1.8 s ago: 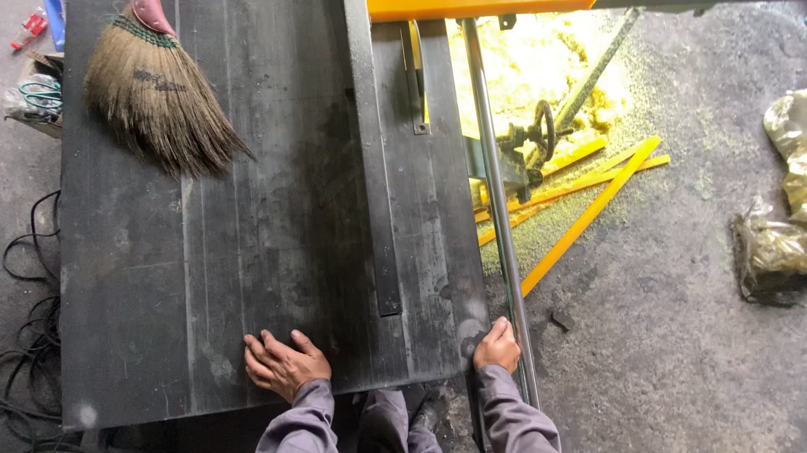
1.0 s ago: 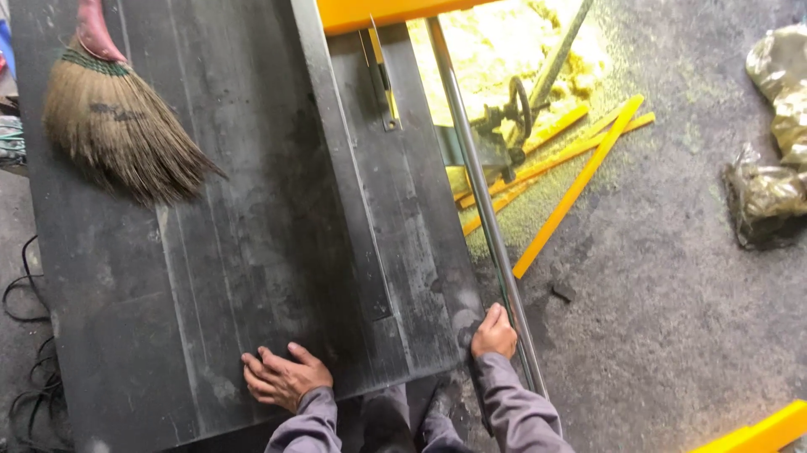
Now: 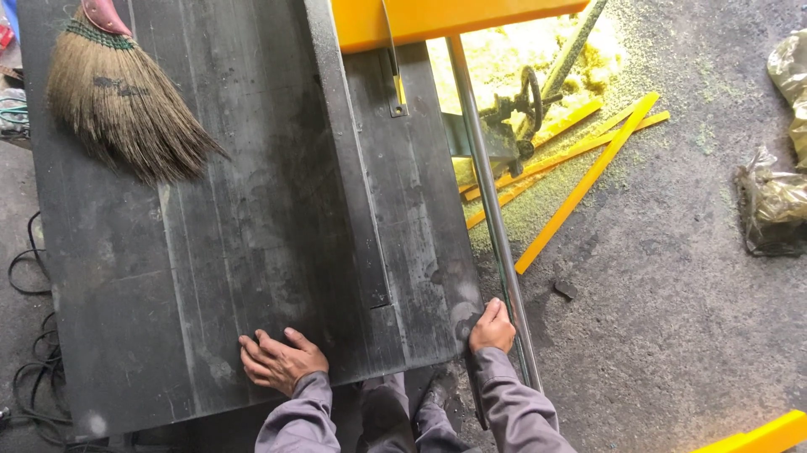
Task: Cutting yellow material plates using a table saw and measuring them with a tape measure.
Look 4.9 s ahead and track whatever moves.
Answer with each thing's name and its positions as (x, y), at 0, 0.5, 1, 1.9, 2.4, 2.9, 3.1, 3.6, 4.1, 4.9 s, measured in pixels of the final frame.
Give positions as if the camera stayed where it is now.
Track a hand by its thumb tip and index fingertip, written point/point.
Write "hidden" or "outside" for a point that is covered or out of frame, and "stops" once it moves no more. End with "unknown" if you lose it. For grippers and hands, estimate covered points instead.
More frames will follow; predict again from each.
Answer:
long yellow plastic strip: (361, 25) (361, 25) (361, 25) (361, 25) (361, 25) (361, 25) (361, 25) (361, 25) (361, 25) (311, 113)
right hand: (496, 299)/(491, 301) (495, 299)/(490, 301) (496, 298)/(490, 300) (497, 296)/(490, 299) (498, 295)/(490, 298) (497, 296)/(490, 301) (497, 297)/(490, 301) (495, 296)/(488, 300) (497, 304)/(497, 304) (416, 234)/(406, 214)

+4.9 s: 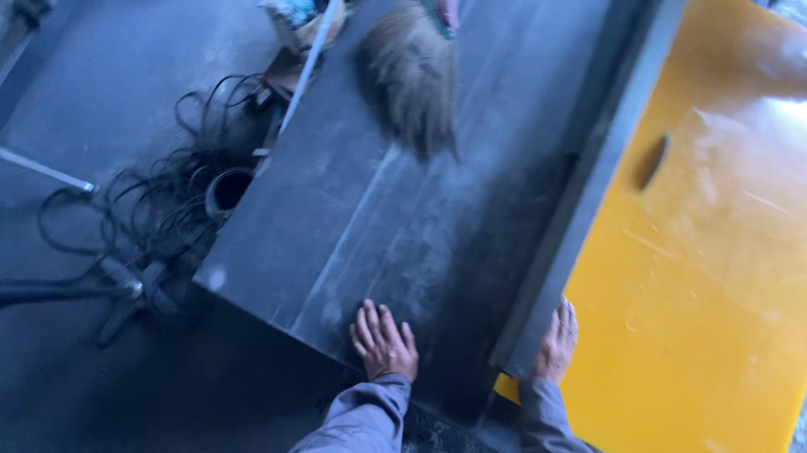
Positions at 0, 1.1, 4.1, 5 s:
long yellow plastic strip: (615, 195) (610, 293) hidden hidden
long steel ruler: (309, 63) (309, 63) (224, 35) (240, 13)
left hand: (404, 324)/(381, 305) (406, 312)/(384, 293) (267, 154)/(265, 153) (284, 184)/(289, 184)
right hand: (553, 329)/(558, 306) (504, 413)/(516, 380) unknown

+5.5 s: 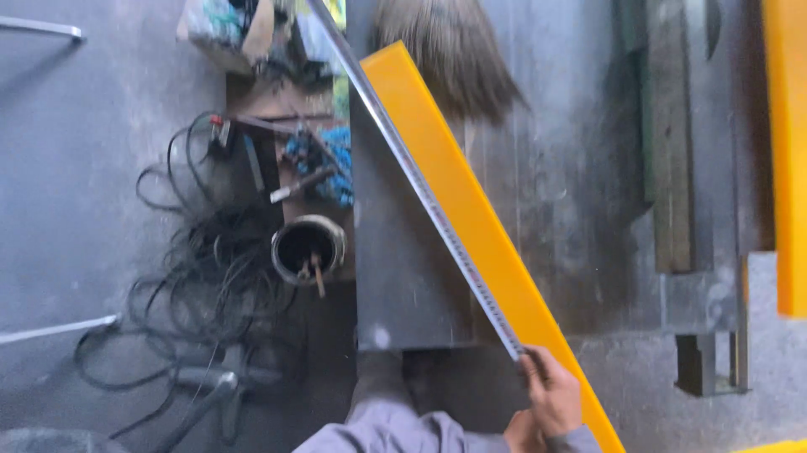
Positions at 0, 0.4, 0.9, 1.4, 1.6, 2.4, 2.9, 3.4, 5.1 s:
long yellow plastic strip: (498, 264) (498, 264) (511, 269) (562, 267) (581, 305) (576, 289) (537, 238) (440, 187) (426, 258)
long steel ruler: (422, 189) (463, 221) (471, 220) (462, 202) (486, 236) (487, 213) (447, 224) (323, 136) outside
left hand: (553, 423)/(551, 409) (455, 338)/(454, 328) (489, 284)/(504, 255) (512, 291)/(543, 260) (536, 289)/(563, 250) (553, 259)/(568, 236) (503, 288)/(517, 293) (341, 198)/(313, 178) (311, 235)/(297, 212)
right hand: (527, 362)/(529, 349) (569, 404)/(568, 396) (564, 403)/(565, 394) (595, 373)/(602, 374) (612, 384)/(624, 376) (597, 378)/(613, 370) (570, 408)/(590, 397) (406, 299)/(403, 287) (552, 410)/(577, 431)

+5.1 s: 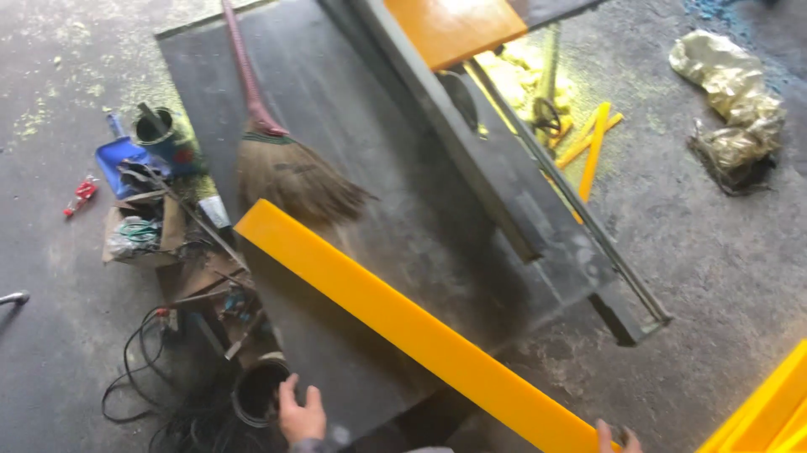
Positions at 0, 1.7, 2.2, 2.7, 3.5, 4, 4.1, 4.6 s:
long yellow plastic strip: (422, 340) outside outside outside hidden hidden hidden hidden
left hand: (315, 383)/(295, 371) outside outside (599, 382)/(582, 371) (548, 374)/(536, 368) (547, 227)/(524, 219) (540, 212)/(514, 205) (521, 205)/(499, 210)

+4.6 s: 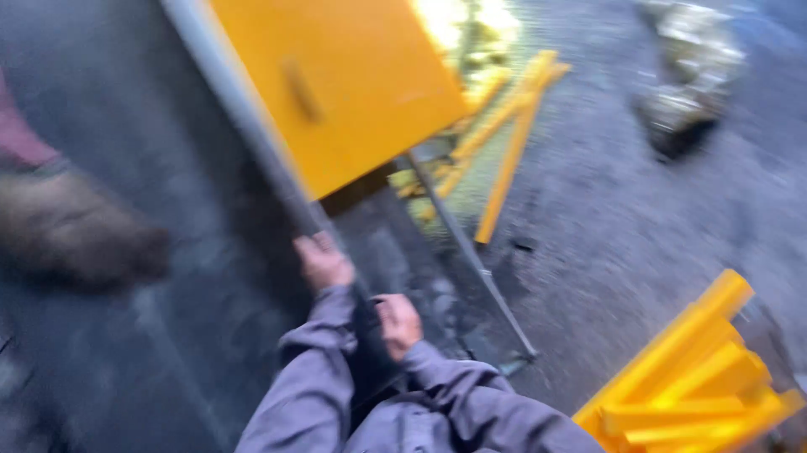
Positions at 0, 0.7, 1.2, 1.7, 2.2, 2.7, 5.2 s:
long yellow plastic strip: (280, 94) (280, 94) (285, 134) (300, 157) (324, 191) (338, 208) outside
left hand: (319, 232)/(300, 232) (276, 229)/(281, 234) (293, 228)/(284, 222) (294, 226)/(282, 221) (293, 218)/(273, 215) (343, 209)/(320, 178) outside
right hand: (381, 307)/(378, 299) (362, 314)/(360, 309) (344, 272)/(335, 255) (339, 241)/(326, 214) (363, 279)/(346, 250) (391, 318)/(371, 292) unknown

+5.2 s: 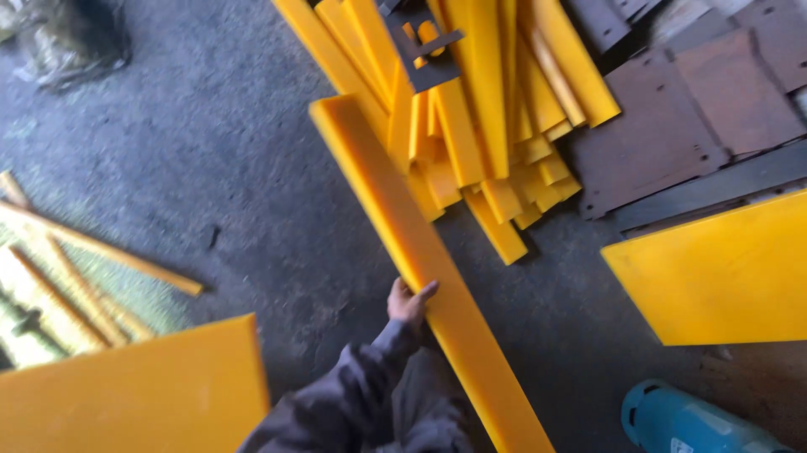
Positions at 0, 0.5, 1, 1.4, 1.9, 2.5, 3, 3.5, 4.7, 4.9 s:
long yellow plastic strip: (435, 283) (510, 137) (495, 97) (495, 97) (495, 97) (495, 97) (495, 97) (495, 97) hidden hidden
left hand: (433, 283)/(419, 276) (489, 194)/(481, 179) outside outside outside outside outside outside outside outside

